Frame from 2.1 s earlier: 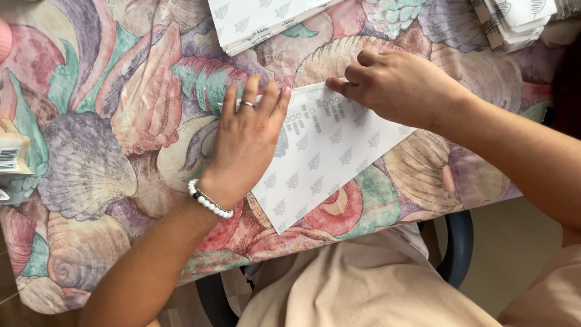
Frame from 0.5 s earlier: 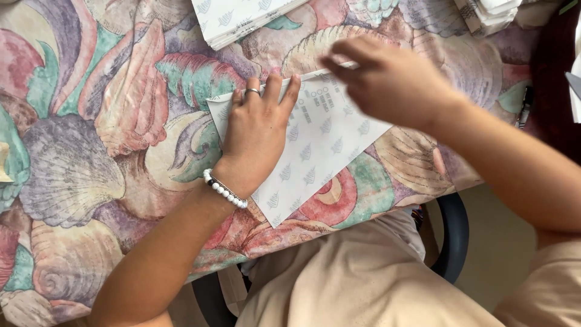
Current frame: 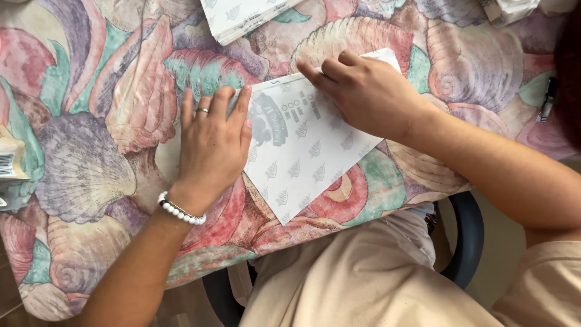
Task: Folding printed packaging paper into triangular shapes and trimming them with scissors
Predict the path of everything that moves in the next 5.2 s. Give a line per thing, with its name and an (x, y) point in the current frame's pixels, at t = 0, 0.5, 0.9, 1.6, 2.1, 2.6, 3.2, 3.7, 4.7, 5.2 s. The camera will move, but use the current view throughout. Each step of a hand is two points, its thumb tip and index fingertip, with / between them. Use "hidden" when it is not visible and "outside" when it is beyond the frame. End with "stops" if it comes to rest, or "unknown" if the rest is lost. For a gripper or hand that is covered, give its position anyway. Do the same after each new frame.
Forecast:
folded leaf-print paper wrapper: (310, 132) (315, 128) (308, 128) (306, 129) (310, 127) (306, 127) (308, 128) (320, 127) (322, 19) (396, 87)
left hand: (251, 122)/(247, 87) (252, 122)/(241, 91) (248, 124)/(239, 89) (225, 96)/(225, 80) (225, 88)/(226, 78) (208, 78)/(212, 67) (223, 101)/(243, 83) (303, 83)/(302, 64) (266, 77)/(263, 47) (204, 106)/(215, 35)
right hand: (333, 92)/(303, 66) (387, 69)/(357, 57) (325, 92)/(298, 69) (323, 98)/(301, 71) (320, 92)/(304, 69) (323, 90)/(305, 69) (326, 93)/(312, 70) (403, 58)/(379, 44) (375, 61)/outside (428, 53)/(364, 9)

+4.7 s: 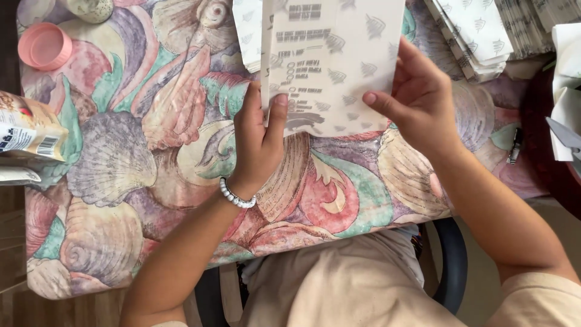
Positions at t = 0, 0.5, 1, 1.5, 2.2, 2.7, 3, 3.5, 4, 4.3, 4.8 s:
folded leaf-print paper wrapper: (329, 64) (382, 119) (367, 128) (359, 127) (375, 139) (372, 143) (369, 143) (364, 148) (368, 146) stops
left hand: (282, 99)/(282, 78) (238, 110)/(249, 65) (281, 129)/(287, 119) (274, 128)/(280, 120) (298, 182)/(306, 176) (296, 182)/(301, 179) (298, 183)/(301, 179) (296, 179)/(308, 168) (296, 183)/(309, 170) stops
right hand: (366, 97)/(386, 31) (406, 95)/(361, 60) (354, 100)/(321, 86) unknown

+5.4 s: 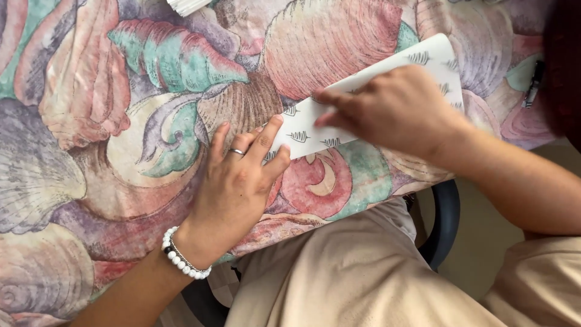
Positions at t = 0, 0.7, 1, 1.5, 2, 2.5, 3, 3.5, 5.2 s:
folded leaf-print paper wrapper: (363, 104) (355, 99) (356, 96) (356, 97) (354, 100) (357, 100) (355, 99) (358, 102) outside
left hand: (265, 168)/(283, 154) (277, 171)/(322, 149) (276, 162)/(317, 144) (267, 162)/(315, 146) (272, 162)/(317, 144) (270, 163)/(320, 146) (253, 177)/(287, 145) (261, 162)/(286, 143) outside
right hand: (323, 127)/(323, 94) (386, 129)/(385, 127) (412, 122)/(404, 117) (404, 125)/(403, 120) (359, 89)/(351, 66) (371, 132)/(360, 129) (313, 151)/(295, 108) (422, 47)/(439, 52) outside

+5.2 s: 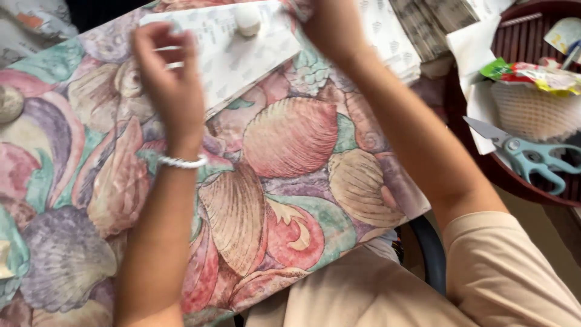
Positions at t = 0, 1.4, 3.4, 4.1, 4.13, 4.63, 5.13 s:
printed paper sheet with logo: (231, 50) (204, 61) (129, 131) (180, 144) (180, 143) (180, 141) (247, 237)
bunch of creased printed sheets: hidden (211, 68) (138, 140) (185, 148) (185, 147) (188, 146) (232, 249)
left hand: (190, 33)/(173, 33) (187, 108)/(147, 98) (77, 159)/(66, 148) (114, 175)/(90, 180) (115, 177)/(91, 170) (113, 174)/(97, 178) (211, 196)/(217, 185)
right hand: (255, 34)/(259, 22) (210, 94)/(194, 53) (216, 92)/(198, 37) (261, 118)/(258, 52) (261, 120)/(258, 52) (268, 126)/(250, 69) (269, 189)/(262, 167)

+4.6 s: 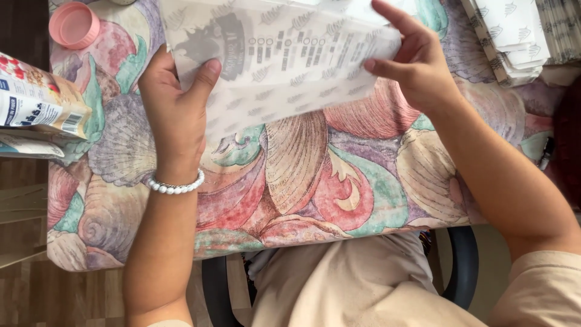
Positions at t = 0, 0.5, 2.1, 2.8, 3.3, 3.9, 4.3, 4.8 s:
printed paper sheet with logo: (277, 59) (321, 165) (369, 197) stops
bunch of creased printed sheets: (277, 71) (292, 177) (327, 145) stops
light blue scissors: outside outside outside (512, 233) (510, 232) stops
left hand: (219, 58)/(206, 55) (310, 102)/(312, 99) (414, 151)/(442, 131) (420, 162)/(452, 120) (420, 162)/(450, 119) (420, 163)/(450, 119) (420, 163)/(451, 122) (418, 164)/(449, 133)
right hand: (367, 70)/(372, 6) (364, 117)/(360, 98) outside (531, 263)/(507, 222) (528, 256)/(505, 216) (524, 250)/(503, 214) (520, 251)/(501, 216) (519, 250)/(501, 216)

